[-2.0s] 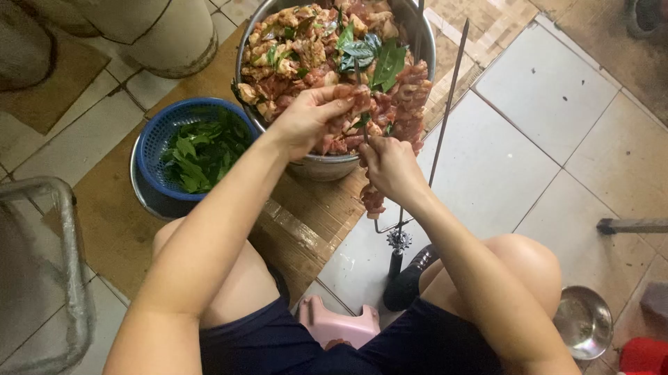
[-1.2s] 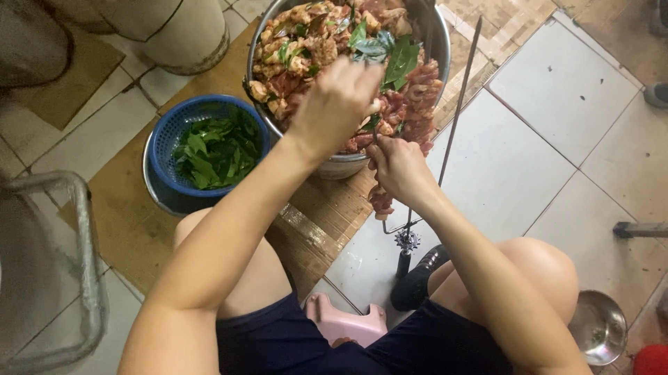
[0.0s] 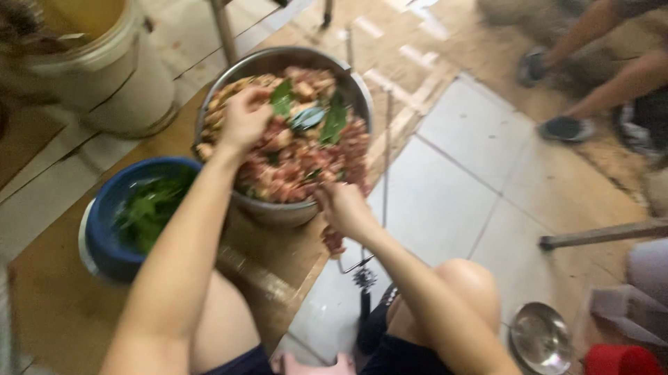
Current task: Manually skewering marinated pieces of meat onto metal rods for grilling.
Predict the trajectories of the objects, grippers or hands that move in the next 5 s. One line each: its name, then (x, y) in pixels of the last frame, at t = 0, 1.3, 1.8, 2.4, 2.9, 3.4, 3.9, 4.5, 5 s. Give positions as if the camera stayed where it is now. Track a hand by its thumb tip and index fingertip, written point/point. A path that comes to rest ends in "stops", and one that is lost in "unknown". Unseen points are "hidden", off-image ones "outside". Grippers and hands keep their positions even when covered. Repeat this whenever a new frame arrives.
small green leaf: (282, 98) (312, 123) (312, 144) (313, 165) stops
small red meat piece: hidden hidden hidden hidden hidden hidden (274, 124) (290, 122) (316, 163)
left hand: (269, 109)/(275, 93) (297, 127)/(310, 117) (286, 151)/(299, 132) (291, 151)/(302, 134) (284, 144)/(275, 142) (278, 141)/(270, 133) (271, 120)/(274, 116) (288, 120)/(302, 117) (306, 166)/(318, 158)

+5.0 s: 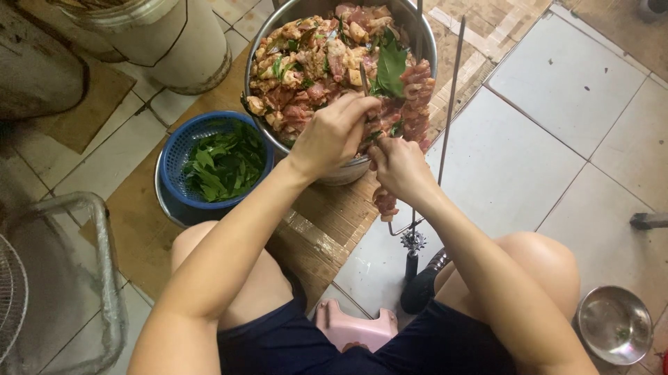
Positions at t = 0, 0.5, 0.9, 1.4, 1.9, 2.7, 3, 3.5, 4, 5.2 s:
dark glossy leaf: hidden hidden hidden (371, 70) (347, 71) stops
bright green leaf: hidden hidden hidden hidden hidden hidden (323, 41) (363, 62) (368, 96) (367, 96)
left hand: (359, 114)/(374, 104) (393, 108)/(392, 102) (396, 121)/(398, 111) (365, 77)/(366, 81) (338, 80)/(337, 89) (350, 66)/(343, 73) (317, 35)/(325, 41) (350, 63)/(358, 40) (336, 111)/(337, 98) (345, 53)/(347, 43)

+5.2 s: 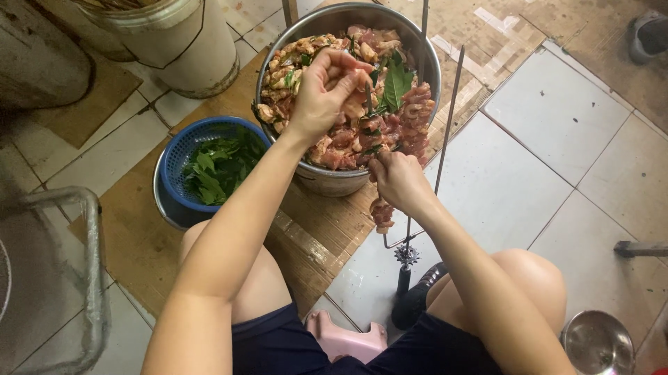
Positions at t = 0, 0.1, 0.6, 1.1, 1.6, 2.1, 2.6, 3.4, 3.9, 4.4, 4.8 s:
long fatty meat strip: (355, 89) (358, 84) (349, 80) (362, 72) (364, 87) (348, 66) (368, 85) (361, 116) (367, 92) (377, 125) (377, 118)
left hand: (358, 71)/(360, 62) (363, 71)/(362, 53) (347, 69)/(358, 61) (361, 66)/(363, 56) (364, 72)/(378, 69) (344, 62)/(349, 50) (364, 81)/(377, 73) (359, 107)/(375, 137) (359, 81)/(369, 75) (383, 114)/(385, 103) (370, 94)/(365, 91)

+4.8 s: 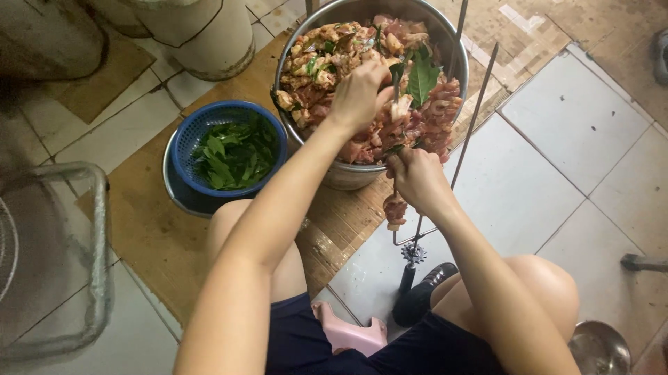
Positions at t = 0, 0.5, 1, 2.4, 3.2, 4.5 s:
pink marinated meat chunk: hidden hidden hidden hidden (387, 69) (389, 109)
left hand: (392, 88)/(387, 84) (386, 90)/(382, 86) (380, 76)/(380, 81) (356, 130)/(354, 127) (394, 68)/(403, 65) (352, 120)/(340, 116)

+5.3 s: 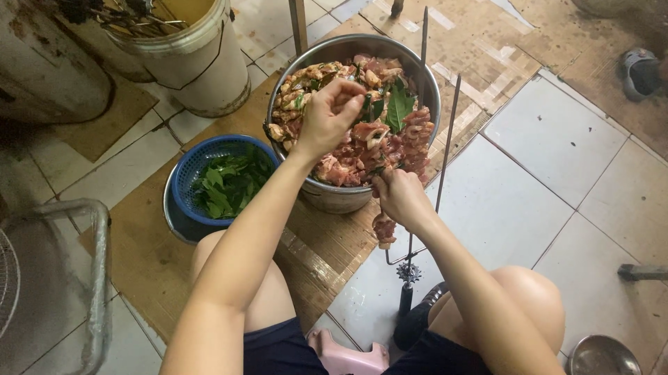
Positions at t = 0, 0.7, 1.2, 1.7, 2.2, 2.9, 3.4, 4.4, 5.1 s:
three-pronged metal grilling skewer: (414, 180) (412, 178) (414, 180) (413, 181) (410, 179) (407, 183) (410, 178) (389, 131) (383, 108)
broad pink meat slice: hidden hidden (330, 134) (348, 94) (367, 105) (375, 146) (373, 135) (336, 109) (333, 93)
reddish meat piece: hidden hidden hidden hidden hidden hidden (410, 109) (371, 19) outside
left hand: (358, 98)/(365, 97) (350, 125)/(355, 113) (335, 130)/(335, 133) (347, 87)/(353, 75) (364, 99)/(378, 92) (364, 134)/(373, 125) (374, 128)/(383, 121) (321, 87)/(334, 113) (328, 95)/(343, 102)
right hand: (375, 177)/(379, 191) (374, 178)/(379, 191) (376, 178)/(380, 190) (374, 179)/(378, 192) (371, 178)/(377, 192) (373, 181)/(373, 190) (392, 248)/(409, 226) (361, 222)/(394, 204) (354, 211)/(386, 196)

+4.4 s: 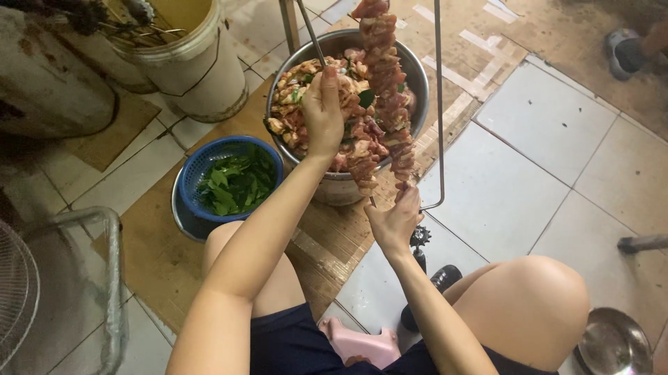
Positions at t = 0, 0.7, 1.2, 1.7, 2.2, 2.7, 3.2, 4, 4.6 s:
three-pronged metal grilling skewer: (392, 112) (386, 91) (401, 112) (399, 119) (393, 122) (410, 120) (421, 115) (438, 115) (428, 115)
broad pink meat slice: (342, 92) (339, 79) (346, 93) (341, 112) (337, 117) (358, 118) (367, 108) hidden hidden
reddish meat piece: (371, 8) outside (380, 20) (380, 32) outside outside (334, 24) (385, 66) (378, 87)
left hand: (329, 70)/(340, 97) (334, 79)/(348, 87) (326, 75)/(350, 86) (378, 28)/(389, 13) outside outside (333, 7)/outside (383, 89)/(394, 83) (369, 79)/(392, 85)
right hand: (370, 205)/(400, 186) (362, 193)/(393, 178) (378, 209)/(405, 196) (391, 210)/(420, 193) (392, 212)/(423, 196) (396, 212)/(430, 197) (402, 213)/(433, 196) (407, 207)/(438, 195) (400, 211)/(431, 197)

